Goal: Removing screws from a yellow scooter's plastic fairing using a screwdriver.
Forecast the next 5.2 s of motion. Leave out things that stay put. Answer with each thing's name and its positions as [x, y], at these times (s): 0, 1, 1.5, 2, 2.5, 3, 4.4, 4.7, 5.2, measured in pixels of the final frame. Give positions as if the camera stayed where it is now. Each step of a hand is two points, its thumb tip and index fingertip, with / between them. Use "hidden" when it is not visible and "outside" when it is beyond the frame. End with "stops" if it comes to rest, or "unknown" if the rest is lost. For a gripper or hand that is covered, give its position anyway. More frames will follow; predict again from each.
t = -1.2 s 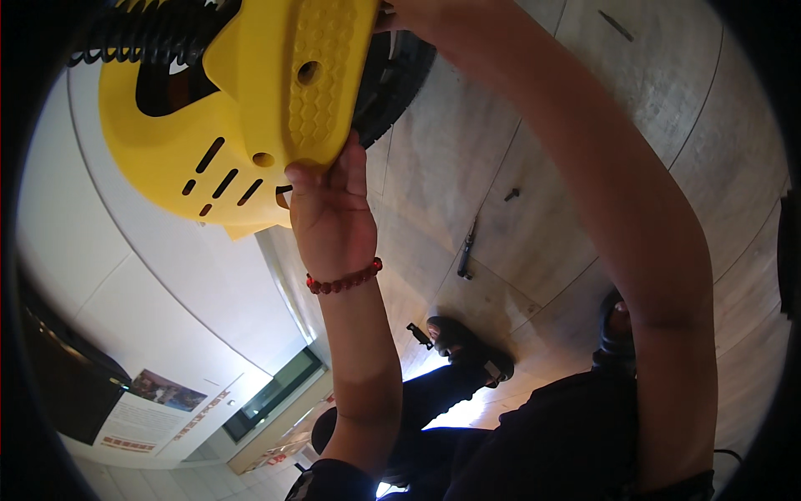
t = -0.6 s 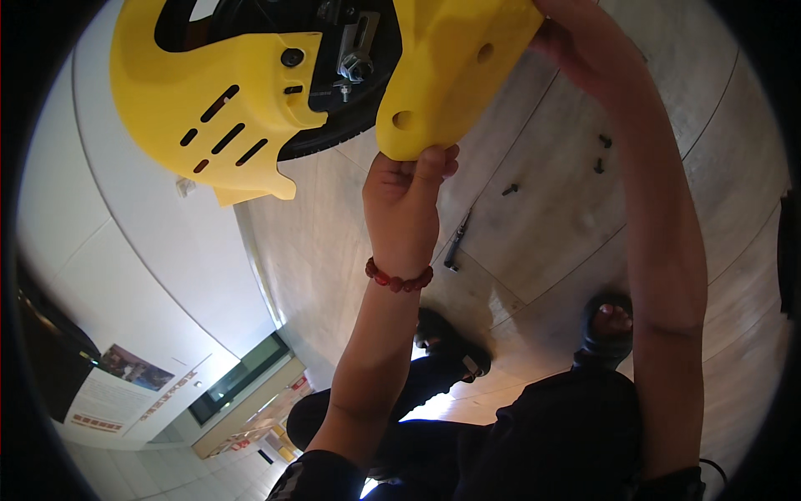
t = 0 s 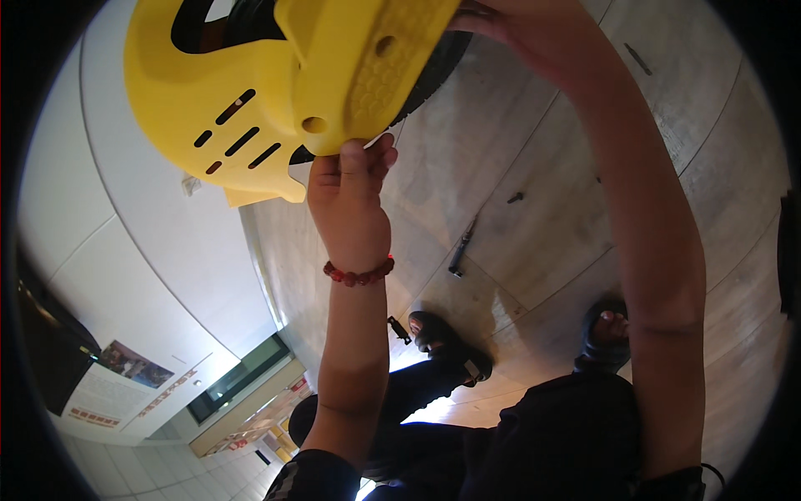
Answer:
yellow plastic swingarm cover: [363, 48] outside outside outside outside outside stops
left hand: [344, 141]/[359, 125] [313, 142]/[341, 131] [316, 149]/[338, 134] [327, 148]/[344, 135] [313, 156]/[338, 139] [322, 151]/[343, 142] [337, 152]/[338, 145] [335, 151]/[334, 147] [329, 146]/[314, 142]

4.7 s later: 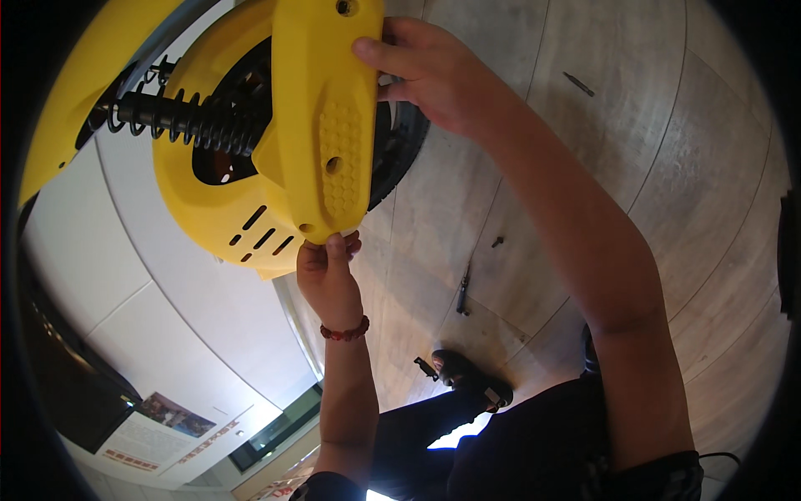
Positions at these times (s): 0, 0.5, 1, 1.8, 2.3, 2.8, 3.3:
yellow plastic swingarm cover: [323, 98] [321, 94] [322, 93] [323, 100] [321, 130] [320, 150] [324, 171]
left hand: [333, 234]/[333, 229] [328, 230]/[317, 226] [316, 226]/[329, 211] [318, 223]/[327, 210] [315, 222]/[327, 203] [312, 222]/[327, 198] [315, 219]/[328, 195]
right hand: [354, 42]/[346, 42] [353, 39]/[330, 38] [353, 37]/[329, 38] [354, 35]/[339, 23] [353, 26]/[331, 23] [361, 24]/[331, 28] [357, 19]/[332, 30]

